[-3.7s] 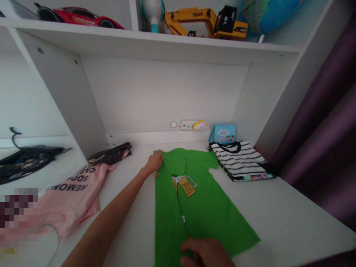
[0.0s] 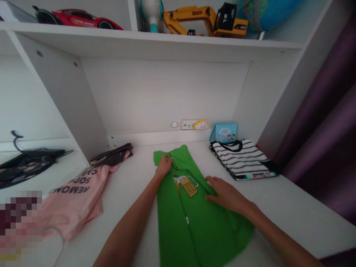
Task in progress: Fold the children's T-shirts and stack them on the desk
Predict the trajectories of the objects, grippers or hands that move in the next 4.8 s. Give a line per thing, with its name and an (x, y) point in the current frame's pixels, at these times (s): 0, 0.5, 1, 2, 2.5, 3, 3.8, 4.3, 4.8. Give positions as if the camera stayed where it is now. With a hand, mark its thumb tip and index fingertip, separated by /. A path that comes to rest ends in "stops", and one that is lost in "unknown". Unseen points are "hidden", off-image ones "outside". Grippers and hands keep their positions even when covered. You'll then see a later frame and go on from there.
green T-shirt with mug print: (192, 204) (188, 206) (186, 204) (186, 200) (188, 205) (185, 209) (182, 201) (181, 197) (180, 194)
left hand: (171, 158)/(171, 156) (175, 159)/(173, 156) (170, 164)/(171, 159) (172, 164)/(171, 157) (172, 164)/(166, 157) (183, 163)/(176, 155) unknown
right hand: (208, 196)/(205, 182) (237, 242)/(219, 227) (201, 168)/(197, 172) (179, 156)/(180, 151) (183, 183)/(184, 169) (210, 258)/(202, 217) unknown

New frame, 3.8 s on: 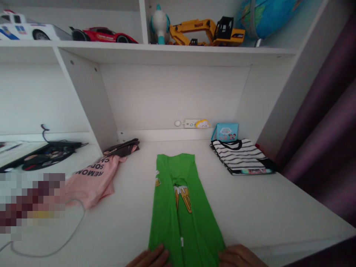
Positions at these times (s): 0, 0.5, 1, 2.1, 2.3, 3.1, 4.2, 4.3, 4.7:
green T-shirt with mug print: (180, 186) (179, 182) (179, 181) (179, 176) (181, 174) (185, 189) (183, 183) stops

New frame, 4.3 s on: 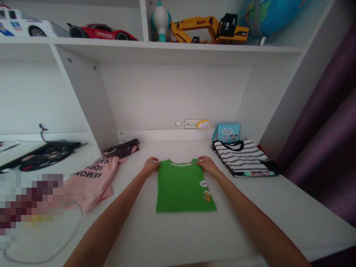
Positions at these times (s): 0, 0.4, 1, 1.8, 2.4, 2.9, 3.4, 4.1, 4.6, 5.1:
green T-shirt with mug print: (184, 186) (182, 186) (183, 186) (206, 181) (246, 153) hidden hidden (238, 159) stops
pink T-shirt with black lettering: (87, 184) (87, 184) (87, 184) (87, 184) (87, 184) (87, 184) (84, 188) (147, 173) (156, 148) (178, 172)
left hand: (161, 163)/(160, 161) (160, 165)/(158, 159) (164, 181)/(161, 173) (188, 176)/(183, 163) (238, 153)/(228, 143) (192, 182)/(191, 169) (104, 191)/(102, 189) (157, 181)/(157, 157) (110, 146)/(113, 143) (119, 110)/(116, 110)
right hand: (197, 163)/(197, 160) (196, 163)/(196, 157) (198, 179)/(200, 175) (218, 169)/(216, 167) (258, 148)/(259, 143) unknown

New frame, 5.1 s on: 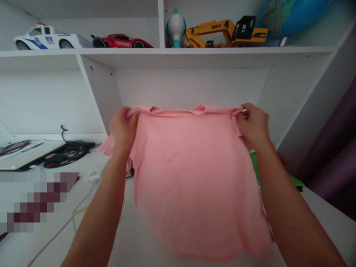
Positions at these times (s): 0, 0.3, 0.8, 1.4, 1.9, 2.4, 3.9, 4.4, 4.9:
pink T-shirt with black lettering: (192, 178) (192, 196) (190, 200) (188, 199) (186, 202) (186, 205) (182, 196) (184, 199) (184, 198)
left hand: (136, 115)/(132, 114) (155, 149)/(153, 145) (169, 177)/(168, 167) unknown
right hand: (239, 115)/(234, 111) (220, 144)/(217, 139) (197, 162)/(194, 158) (188, 182)/(185, 173) (191, 194)/(191, 179) (206, 156)/(202, 156) (185, 199)/(185, 182) (221, 242)/(214, 217) (225, 241)/(214, 231)

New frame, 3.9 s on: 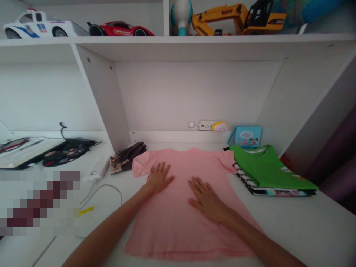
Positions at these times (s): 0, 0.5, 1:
left hand: (174, 177)/(170, 166) (165, 199)/(169, 185) (171, 251)/(176, 248)
right hand: (190, 202)/(189, 183) (230, 249)/(221, 221) (235, 249)/(222, 237)

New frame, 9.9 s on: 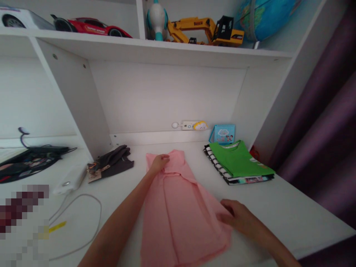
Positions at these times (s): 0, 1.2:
pink T-shirt with black lettering: (179, 209) (172, 201)
left hand: (168, 159)/(168, 157) (173, 173)/(171, 164)
right hand: (220, 212)/(221, 213) (188, 156)/(182, 154)

